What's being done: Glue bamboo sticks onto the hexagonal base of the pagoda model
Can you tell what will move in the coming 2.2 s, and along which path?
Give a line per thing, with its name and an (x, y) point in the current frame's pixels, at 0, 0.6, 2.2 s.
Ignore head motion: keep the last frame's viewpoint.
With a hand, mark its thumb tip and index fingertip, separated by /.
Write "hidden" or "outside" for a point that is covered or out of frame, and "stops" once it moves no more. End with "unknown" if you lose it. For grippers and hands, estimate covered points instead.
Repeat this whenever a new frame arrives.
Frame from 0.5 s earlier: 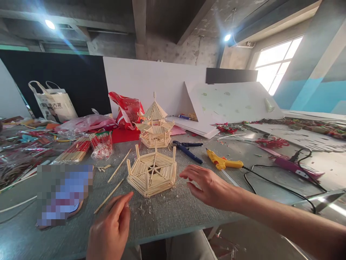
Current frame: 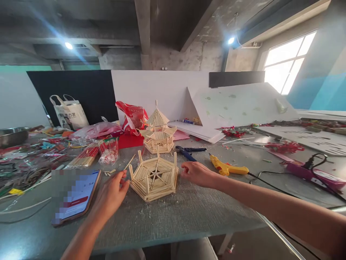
left hand: (127, 180)/(127, 174) (135, 182)/(137, 182) (125, 207)/(123, 208)
right hand: (184, 174)/(185, 175) (176, 165)/(177, 169) (199, 208)/(202, 217)

